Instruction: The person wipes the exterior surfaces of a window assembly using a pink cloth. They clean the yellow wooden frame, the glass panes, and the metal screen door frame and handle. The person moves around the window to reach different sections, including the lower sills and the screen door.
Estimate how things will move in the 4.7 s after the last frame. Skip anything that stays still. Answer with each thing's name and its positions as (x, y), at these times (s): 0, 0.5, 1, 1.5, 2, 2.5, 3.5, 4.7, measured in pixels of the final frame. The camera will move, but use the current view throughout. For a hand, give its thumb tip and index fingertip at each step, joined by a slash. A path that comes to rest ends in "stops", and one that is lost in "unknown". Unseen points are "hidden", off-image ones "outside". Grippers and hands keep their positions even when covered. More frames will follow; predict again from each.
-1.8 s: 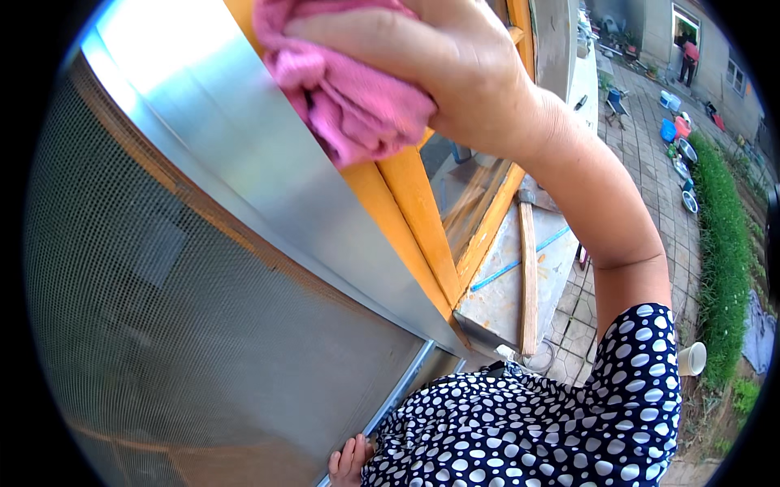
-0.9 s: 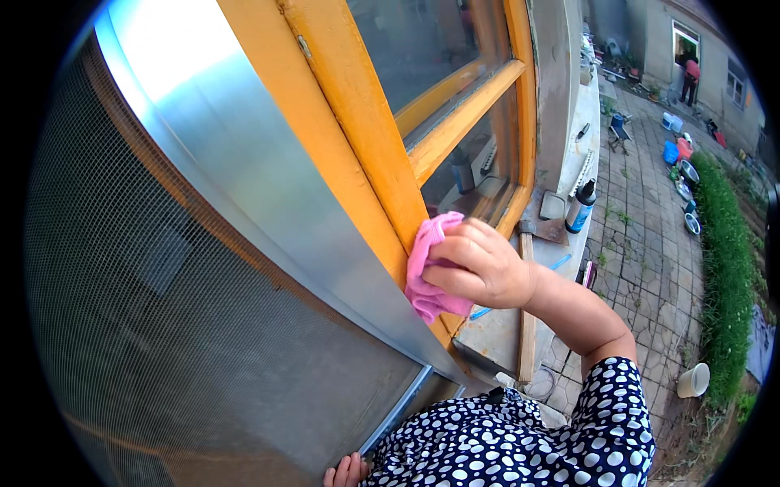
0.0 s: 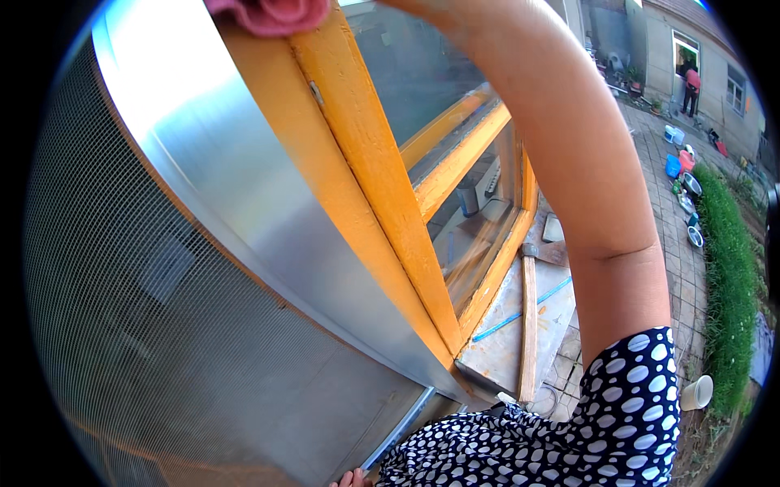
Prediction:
pink cloth: (422, 312) (424, 316) (461, 279) (492, 106) (459, 152) (426, 205) (457, 155) (487, 108)
left hand: outside/(361, 483) outside outside outside outside outside outside outside

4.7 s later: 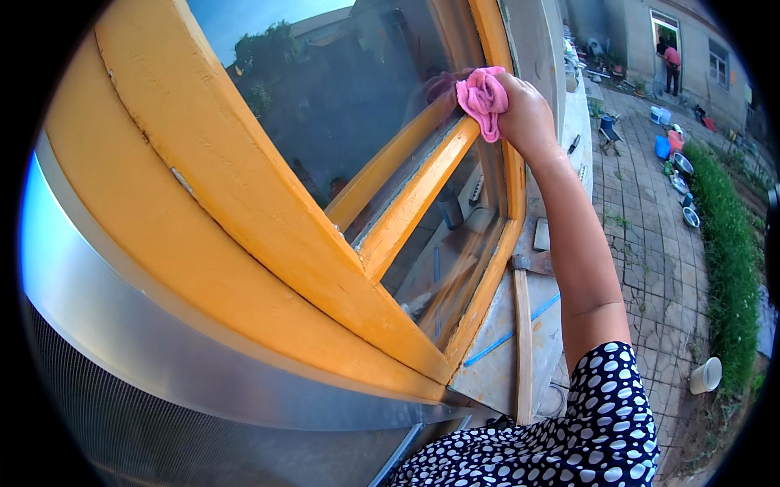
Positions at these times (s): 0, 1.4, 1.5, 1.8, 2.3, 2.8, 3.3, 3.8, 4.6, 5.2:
pink cloth: (483, 100) outside outside (505, 38) (525, 150) (502, 23) (475, 3) (497, 70) outside (520, 97)
right hand: (485, 97)/(490, 77) outside outside (498, 36)/(499, 22) (518, 148)/(519, 136) (495, 19)/(500, 10) outside (497, 65)/(504, 53) outside (518, 95)/(514, 79)

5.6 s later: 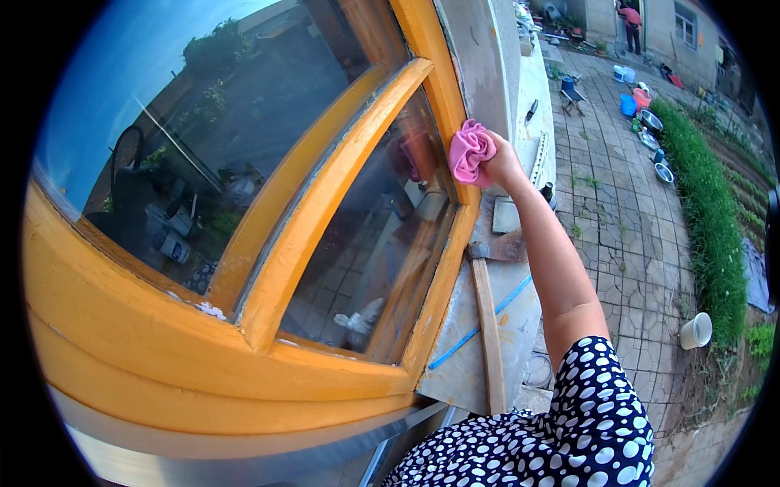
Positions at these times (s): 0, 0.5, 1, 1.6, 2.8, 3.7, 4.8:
pink cloth: (470, 152) (454, 119) (454, 171) (449, 112) (464, 118) (429, 23) (478, 172)
left hand: outside outside outside outside outside stops
right hand: (465, 152)/(466, 136) (457, 121)/(460, 101) (459, 165)/(460, 148) (453, 111)/(452, 84) (462, 116)/(449, 94) (412, 1)/outside (476, 165)/(473, 154)

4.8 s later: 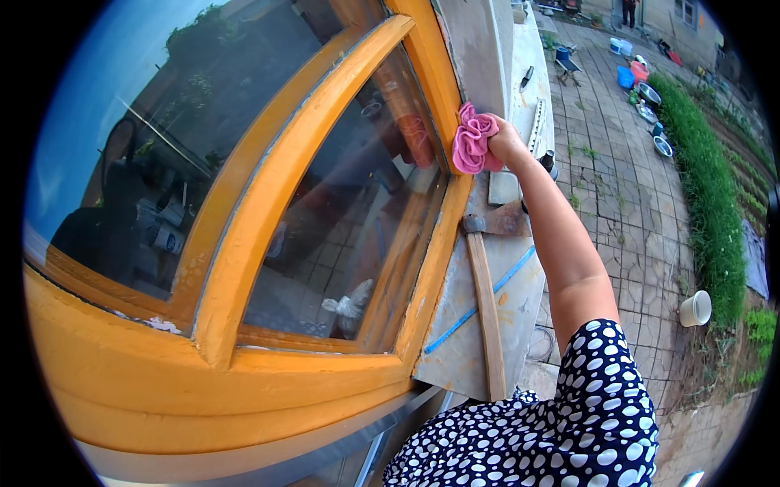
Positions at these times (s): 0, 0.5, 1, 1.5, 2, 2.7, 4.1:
pink cloth: (473, 140) (462, 159) (447, 99) (465, 157) (440, 240) (426, 315) (444, 296)
left hand: (336, 483)/(324, 478) (336, 486)/(323, 482) outside outside outside outside outside
right hand: (471, 132)/(467, 120) (465, 146)/(465, 135) (450, 88)/(450, 69) (466, 155)/(466, 143) (448, 248)/(448, 233) (436, 320)/(429, 305) (449, 300)/(444, 284)

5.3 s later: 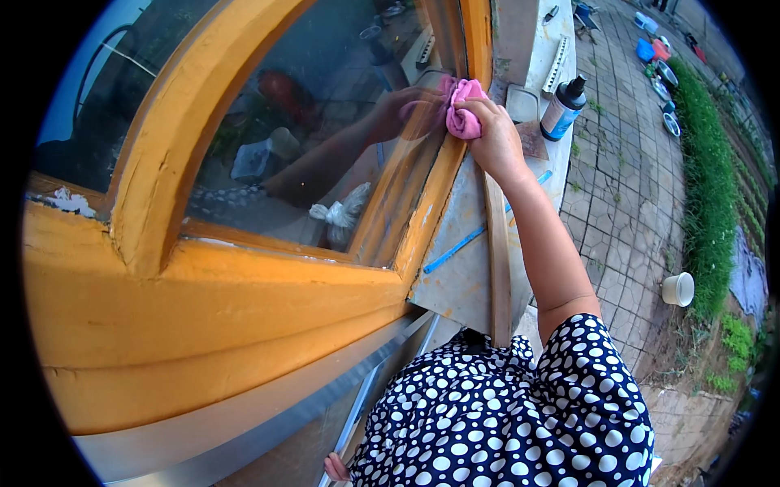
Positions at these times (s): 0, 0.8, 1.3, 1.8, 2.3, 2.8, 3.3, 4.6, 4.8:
pink cloth: (464, 110) (420, 269) (496, 77) (461, 145) (418, 274) (178, 388) (389, 295) (399, 307) (410, 300)
right hand: (469, 130)/(457, 105) (433, 292)/(412, 263) (493, 73)/(500, 56) (473, 168)/(465, 141) (435, 291)/(421, 261) (165, 365)/(92, 362) (398, 310)/(381, 286) (412, 316)/(404, 306) (425, 308)/(419, 300)

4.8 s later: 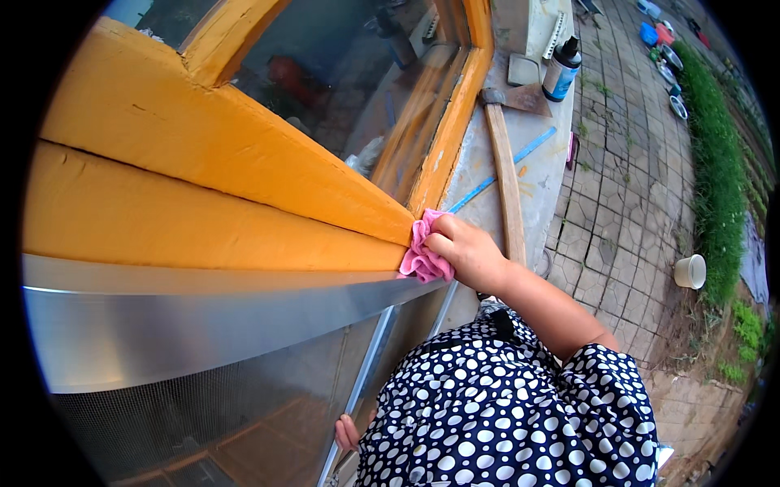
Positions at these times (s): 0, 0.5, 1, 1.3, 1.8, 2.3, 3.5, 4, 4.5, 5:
pink cloth: (424, 248) (195, 183) (374, 278) (414, 273) (360, 223) (310, 310) hidden (361, 279) (424, 268) (165, 206)
left hand: (373, 412)/(346, 413) (368, 414)/(341, 415) (374, 411)/(345, 413) (378, 413)/(348, 416) (375, 414)/(350, 414) (382, 416)/(364, 413) (370, 413)/(366, 407) (374, 414)/(365, 410) (372, 413)/(367, 406) (371, 406)/(368, 402)

